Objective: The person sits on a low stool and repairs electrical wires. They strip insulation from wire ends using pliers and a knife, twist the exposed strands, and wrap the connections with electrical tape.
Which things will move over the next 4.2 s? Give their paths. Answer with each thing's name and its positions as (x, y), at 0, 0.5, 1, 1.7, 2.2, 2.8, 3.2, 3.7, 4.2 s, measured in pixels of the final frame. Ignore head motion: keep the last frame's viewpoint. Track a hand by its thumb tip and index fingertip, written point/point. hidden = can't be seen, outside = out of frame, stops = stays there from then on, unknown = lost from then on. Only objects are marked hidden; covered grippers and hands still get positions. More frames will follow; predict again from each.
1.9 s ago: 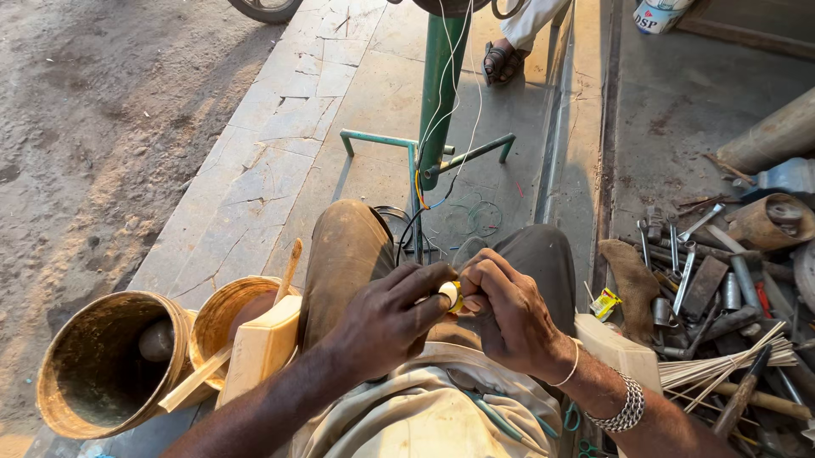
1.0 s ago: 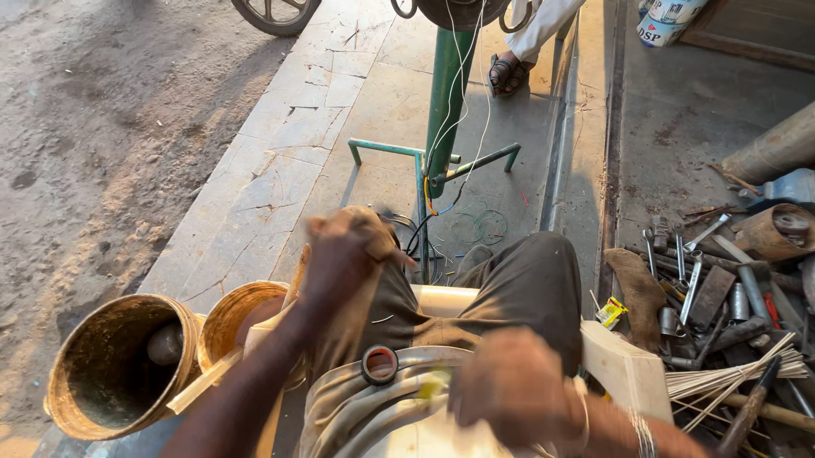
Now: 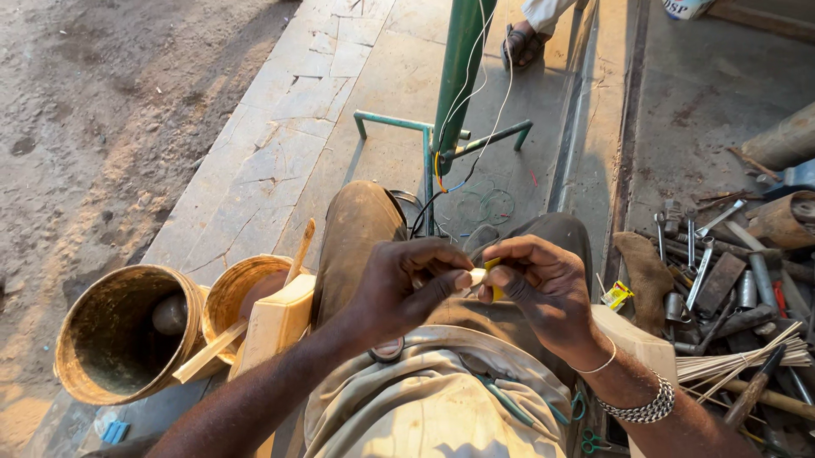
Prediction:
black tape strip with yellow backing: (486, 275) (480, 288) (479, 291) (476, 291) (476, 291) (467, 275) (472, 271) (479, 284) (466, 271)
left hand: (465, 280)/(468, 272) (470, 291)/(478, 289) (471, 295)/(474, 287) (472, 297)/(475, 292) (471, 296)/(474, 291) (463, 276)/(463, 277) (466, 289)/(466, 270) (456, 285)/(456, 289) (448, 289)/(450, 284)
right hand: (498, 276)/(489, 262) (493, 288)/(485, 278) (488, 290)/(481, 279) (488, 290)/(481, 282) (487, 292)/(480, 285) (481, 282)/(489, 272) (477, 283)/(479, 273) (509, 282)/(496, 282) (479, 283)/(476, 277)

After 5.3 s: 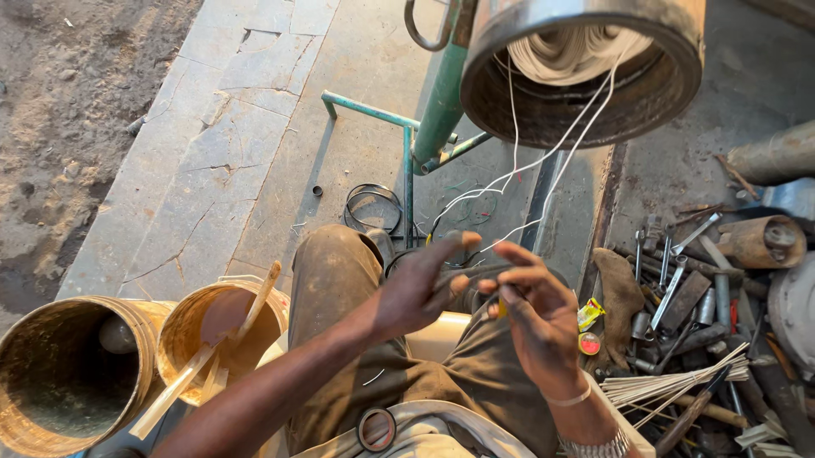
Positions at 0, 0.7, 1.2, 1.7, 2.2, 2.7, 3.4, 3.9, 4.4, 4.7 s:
black tape strip with yellow backing: (502, 307) (430, 309) (362, 312) (436, 312) (441, 318) (442, 318) (444, 301) (445, 321) (448, 260) (402, 235)
white motor lead wire with spliced end: (541, 214) (651, 235) (644, 239) (647, 222) (643, 222) (650, 221) (646, 236) (629, 224) (593, 206) (593, 225)
left hand: (464, 279)/(471, 240) (403, 321)/(457, 287) (408, 309)/(420, 299) (420, 305)/(432, 284) (428, 309)/(437, 296) (433, 313)/(439, 297) (420, 294)/(423, 284) (418, 278)/(421, 266) (417, 295)/(419, 273) (408, 283)/(408, 274)
right hand: (505, 292)/(500, 284) (672, 258)/(664, 255) (629, 253)/(618, 244) (460, 301)/(452, 292) (456, 304)/(449, 289) (459, 301)/(451, 291) (454, 309)/(446, 310) (455, 352)/(449, 351) (440, 264)/(435, 264) (474, 270)/(480, 247)

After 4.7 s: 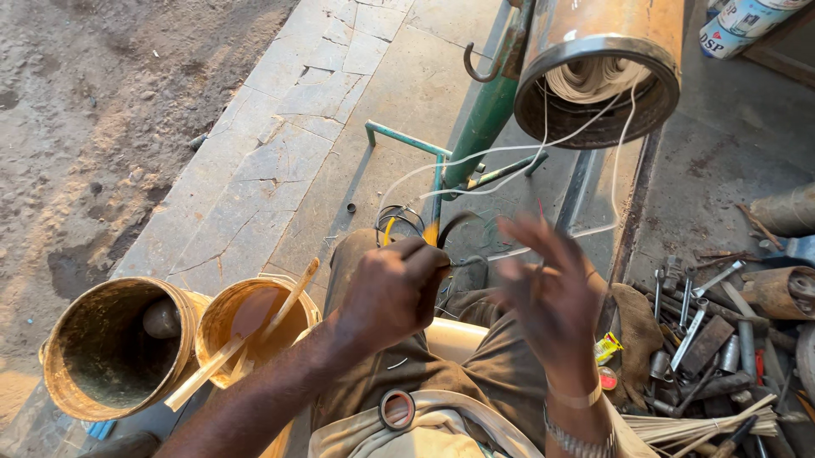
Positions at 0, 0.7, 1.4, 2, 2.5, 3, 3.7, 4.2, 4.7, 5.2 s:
black tape strip with yellow backing: (442, 229) (473, 295) (471, 268) (464, 286) (493, 273) (466, 285) (526, 326) (476, 278) (468, 317) (473, 316)
white motor lead wire with spliced end: (615, 224) (634, 231) (604, 217) (647, 244) (637, 246) (618, 231) (620, 238) (613, 235) (625, 254) (640, 254)
left hand: (444, 272)/(444, 264) (449, 261)/(453, 253) (446, 295)/(460, 273) (461, 280)/(465, 269) (459, 281)/(463, 277) (452, 283)/(462, 275) (454, 272)/(458, 264) (460, 289)/(460, 284) (453, 285)/(475, 272) (467, 281)/(474, 272)
right hand: (505, 262)/(511, 245) (495, 327)/(484, 338) (481, 253)/(471, 269) (470, 293)/(459, 296) (510, 298)/(497, 286) (508, 282)/(502, 282) (539, 333)/(524, 321) (512, 264)/(504, 253) (478, 315)/(468, 319) (478, 332)/(470, 320)

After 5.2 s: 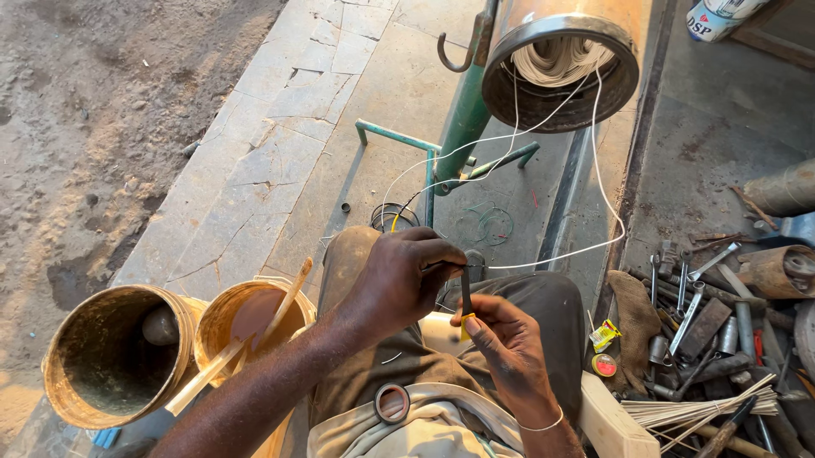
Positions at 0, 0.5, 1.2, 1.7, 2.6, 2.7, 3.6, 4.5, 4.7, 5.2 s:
black tape strip with yellow backing: (466, 305) (478, 254) (470, 280) (512, 318) (471, 281) (478, 287) (487, 296) (490, 302) (509, 291) (493, 288)
white motor lead wire with spliced end: (623, 232) (610, 222) (619, 227) (614, 232) (616, 233) (609, 232) (562, 197) (595, 224) (595, 221) (586, 222)
left hand: (455, 269)/(461, 260) (447, 273)/(467, 256) (453, 283)/(472, 269) (459, 265)/(462, 257) (459, 277)/(471, 265) (455, 271)/(461, 261) (453, 281)/(458, 278) (456, 259)/(460, 251) (456, 269)/(456, 260) (457, 278)/(462, 271)
right hand: (472, 320)/(463, 309) (494, 268)/(480, 253) (471, 282)/(457, 276) (530, 330)/(516, 332) (476, 294)/(464, 294) (495, 316)/(483, 321) (525, 227)/(533, 219) (506, 330)/(493, 335) (510, 306)/(498, 296) (519, 276)/(511, 282)

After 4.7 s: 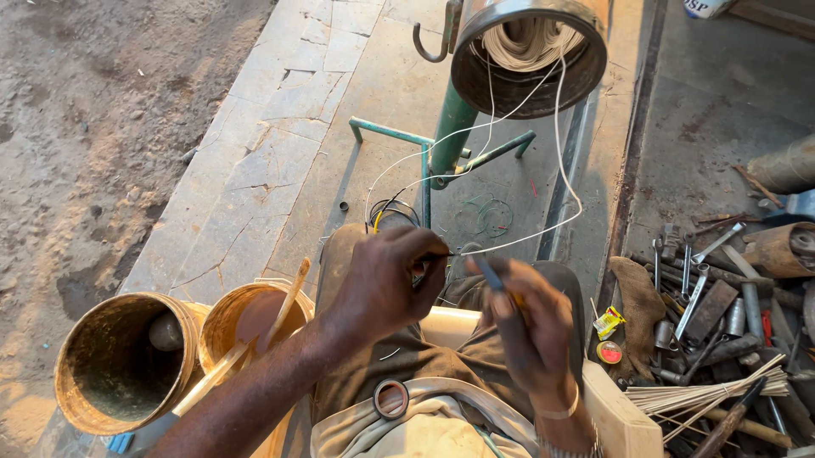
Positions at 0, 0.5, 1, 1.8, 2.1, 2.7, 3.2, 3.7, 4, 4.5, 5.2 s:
black tape strip with yellow backing: (497, 282) (482, 281) (470, 279) (444, 255) (459, 277) (515, 293) (501, 281) (515, 281) (575, 265) (509, 279) (473, 297)
white motor lead wire with spliced end: (579, 209) (569, 210) (589, 219) (569, 210) (586, 211) (582, 220) (548, 221) (556, 225) (607, 215) (574, 163) (631, 188)
left hand: (443, 263)/(443, 255) (444, 273)/(449, 266) (441, 259)/(446, 249) (444, 271)/(444, 265) (451, 283)/(459, 269) (445, 265)/(449, 256) (462, 285)/(463, 300) (463, 303)/(467, 302) (450, 297)/(458, 292) (432, 278)/(449, 273) (449, 294)/(462, 287)
right hand: (498, 297)/(486, 288) (504, 267)/(498, 273) (490, 303)/(474, 309) (502, 260)/(494, 260) (466, 284)/(452, 282) (519, 308)/(507, 301) (506, 294)/(501, 275) (518, 292)/(508, 277) (584, 278)/(585, 265) (521, 285)/(513, 273) (482, 293)/(473, 277)

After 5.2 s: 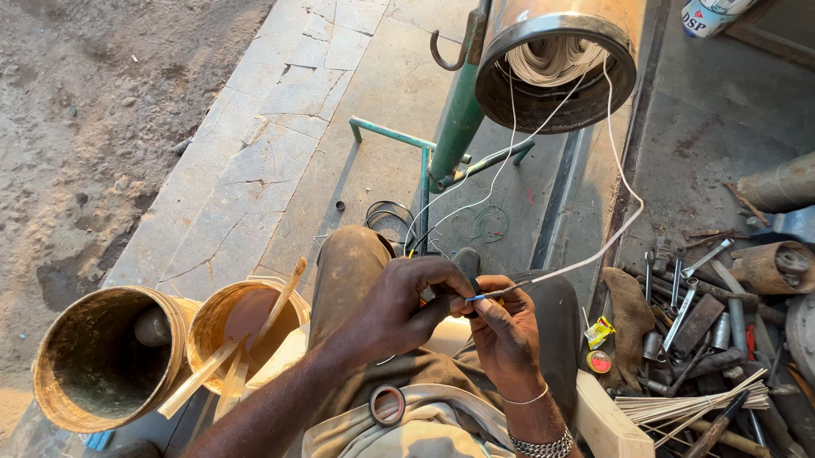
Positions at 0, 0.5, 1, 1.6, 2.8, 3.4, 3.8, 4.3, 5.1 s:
black tape strip with yellow backing: (476, 307) (485, 305) (483, 307) (482, 262) (493, 276) (482, 298) (482, 314) (471, 264) (479, 308)
white motor lead wire with spliced end: (641, 206) (629, 203) (628, 208) (607, 195) (622, 209) (629, 218) (621, 215) (585, 201) (613, 221)
left hand: (455, 305)/(469, 298) (466, 305)/(472, 288) (463, 301)/(462, 291) (455, 288)/(458, 278) (454, 294)/(463, 282) (453, 296)/(475, 277) (452, 276)/(457, 265) (454, 287)/(465, 274) (446, 270)/(452, 259)
right hand: (485, 303)/(476, 287) (482, 303)/(477, 290) (475, 311)/(467, 307) (477, 269)/(476, 270) (500, 289)/(496, 283) (468, 288)/(463, 268) (505, 340)/(492, 343) (482, 261)/(475, 269) (502, 339)/(489, 340)

